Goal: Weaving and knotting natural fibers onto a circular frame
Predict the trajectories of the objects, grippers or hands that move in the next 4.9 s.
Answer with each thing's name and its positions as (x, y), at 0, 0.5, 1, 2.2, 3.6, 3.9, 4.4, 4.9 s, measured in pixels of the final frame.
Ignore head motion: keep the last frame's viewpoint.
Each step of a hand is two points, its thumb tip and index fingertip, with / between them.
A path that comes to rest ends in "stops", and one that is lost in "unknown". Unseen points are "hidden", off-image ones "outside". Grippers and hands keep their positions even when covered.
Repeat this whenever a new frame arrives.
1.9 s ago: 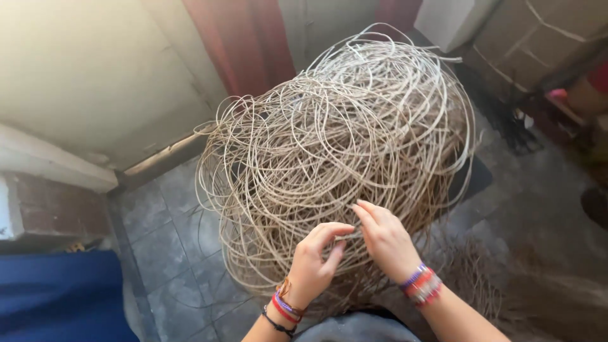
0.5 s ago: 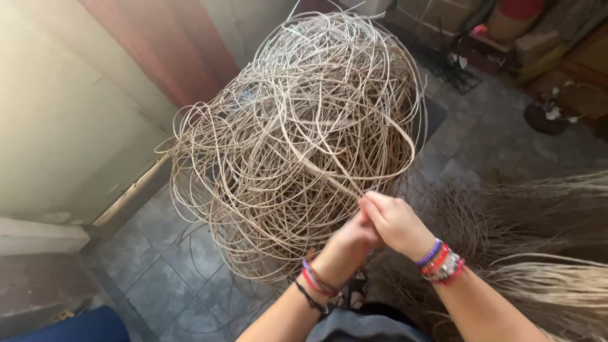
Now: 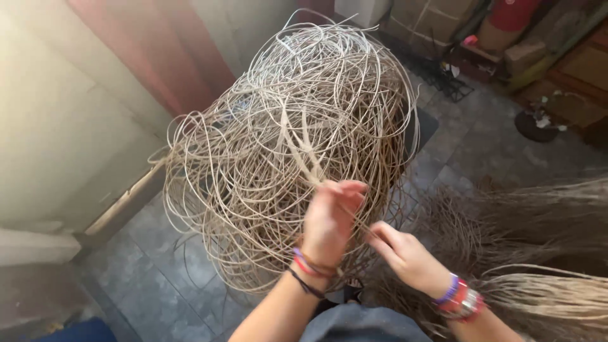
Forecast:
thin tan fiber strand: (318, 181) (327, 178) (359, 216) outside outside outside outside outside
left hand: (334, 183)/(350, 190) (337, 200)/(350, 212) (374, 245)/(403, 259) outside outside outside outside outside
right hand: (369, 241)/(369, 244) (345, 239)/(345, 237) (379, 272)/(373, 259) outside outside outside outside outside

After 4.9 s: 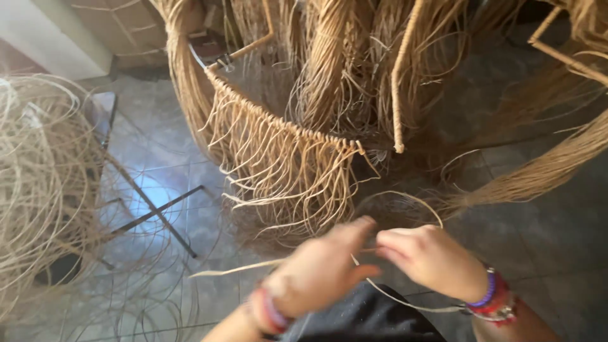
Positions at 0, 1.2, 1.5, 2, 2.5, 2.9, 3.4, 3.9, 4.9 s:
thin tan fiber strand: (369, 250) (378, 236) (366, 233) (381, 233) (368, 123) (385, 164) (394, 175) (397, 174) (389, 188)
left hand: (377, 274)/(370, 220) (363, 261)/(366, 255) (329, 240)/(324, 237) (358, 246)/(361, 227) (391, 211)/(376, 170) (382, 184)/(377, 185) (405, 225)/(406, 219) (399, 153)/(381, 158) (317, 160)/(324, 152)
right hand: (378, 254)/(391, 257) (391, 239)/(400, 242) (417, 237)/(422, 251) (412, 227)/(400, 221) (397, 122)/(390, 117) (388, 165)/(383, 133) (404, 212)/(381, 198) (405, 189)/(401, 177) (396, 194)/(379, 204)

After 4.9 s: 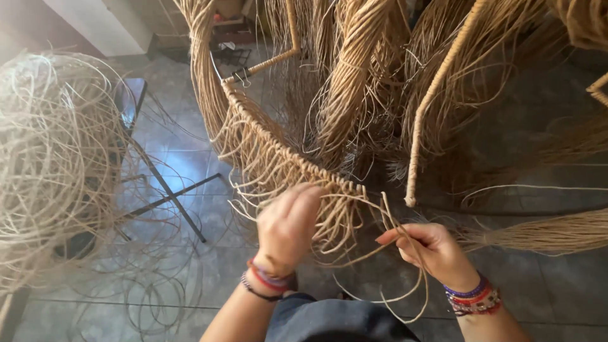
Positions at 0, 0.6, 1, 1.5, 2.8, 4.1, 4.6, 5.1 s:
thin tan fiber strand: (391, 233) (392, 225) (383, 231) (386, 225) (374, 224) (360, 216) (358, 222) (340, 207)
left hand: (317, 197)/(326, 189) (357, 223)/(377, 195) (368, 228)/(373, 212) (387, 234)/(377, 214) (352, 199)/(374, 213) (316, 217)/(339, 229) (334, 238)/(330, 266) (329, 227)/(327, 241)
right hand: (399, 236)/(381, 241) (391, 241)/(375, 243) (384, 243)/(366, 246) (390, 239)/(372, 238) (386, 229)/(382, 223) (359, 250)/(353, 243) (379, 203)/(380, 192) (363, 195)/(394, 205)

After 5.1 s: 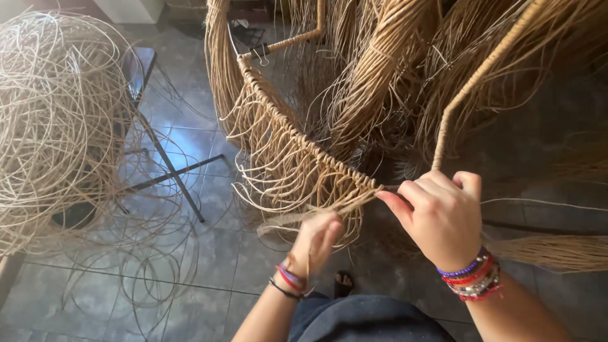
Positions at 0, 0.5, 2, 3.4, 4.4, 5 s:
thin tan fiber strand: hidden hidden hidden (90, 147) (76, 139) (65, 124)
left hand: (337, 223)/(332, 237) (279, 242)/(308, 227) outside outside (95, 144)/(100, 140) (24, 110)/(43, 115)
right hand: (377, 193)/(408, 207) (343, 238)/(330, 219) (6, 140)/outside (80, 107)/(81, 120) (115, 137)/(118, 144) (98, 123)/(104, 130)

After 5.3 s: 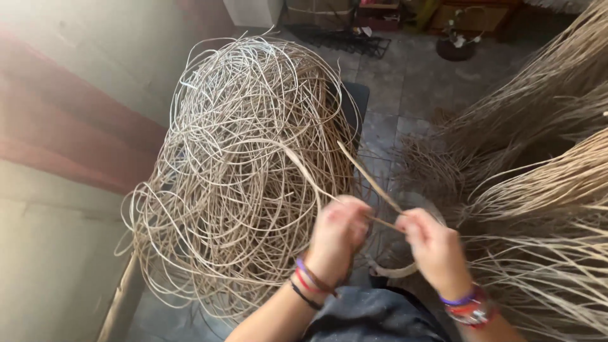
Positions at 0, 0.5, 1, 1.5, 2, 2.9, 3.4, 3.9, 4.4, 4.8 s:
thin tan fiber strand: (382, 222) (374, 217) (374, 222) (390, 239) (435, 264) outside outside outside outside outside
left hand: (360, 205)/(365, 212) (322, 189)/(340, 195) (302, 180)/(313, 190) (356, 210)/(368, 227) (417, 256)/(427, 276) outside outside outside outside outside
right hand: (409, 224)/(399, 223) (414, 230)/(409, 228) (435, 246)/(427, 250) (416, 249)/(406, 245) (443, 283)/(434, 278) outside outside outside outside outside

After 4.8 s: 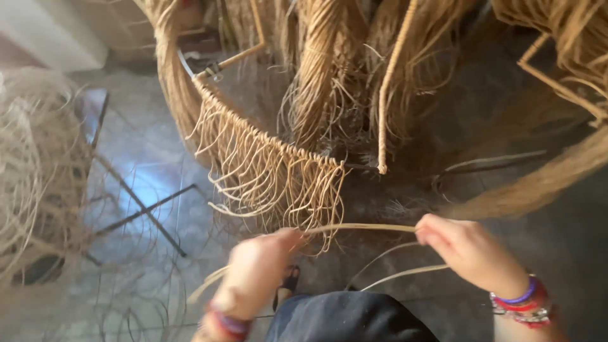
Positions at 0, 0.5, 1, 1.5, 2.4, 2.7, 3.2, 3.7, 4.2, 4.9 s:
thin tan fiber strand: (366, 226) (344, 233) (333, 228) (342, 243) (334, 230) (362, 237) (343, 138) (377, 181) (378, 179) (376, 193)
left hand: (261, 270)/(293, 242) (281, 270)/(291, 259) (227, 282)/(268, 242) (319, 255)/(316, 251) (272, 226)/(284, 219) (325, 254)/(327, 225) (374, 210)/(354, 172) (374, 216)/(369, 231) (383, 192)/(379, 192) (383, 221)/(381, 208)
right hand: (422, 236)/(418, 243) (393, 238)/(393, 243) (377, 228)/(377, 238) (360, 241)/(363, 249) (385, 238)/(388, 247) (400, 218)/(388, 218) (365, 156)/(365, 154) (387, 211)/(381, 197) (381, 210)/(392, 210) (381, 202)/(378, 211)

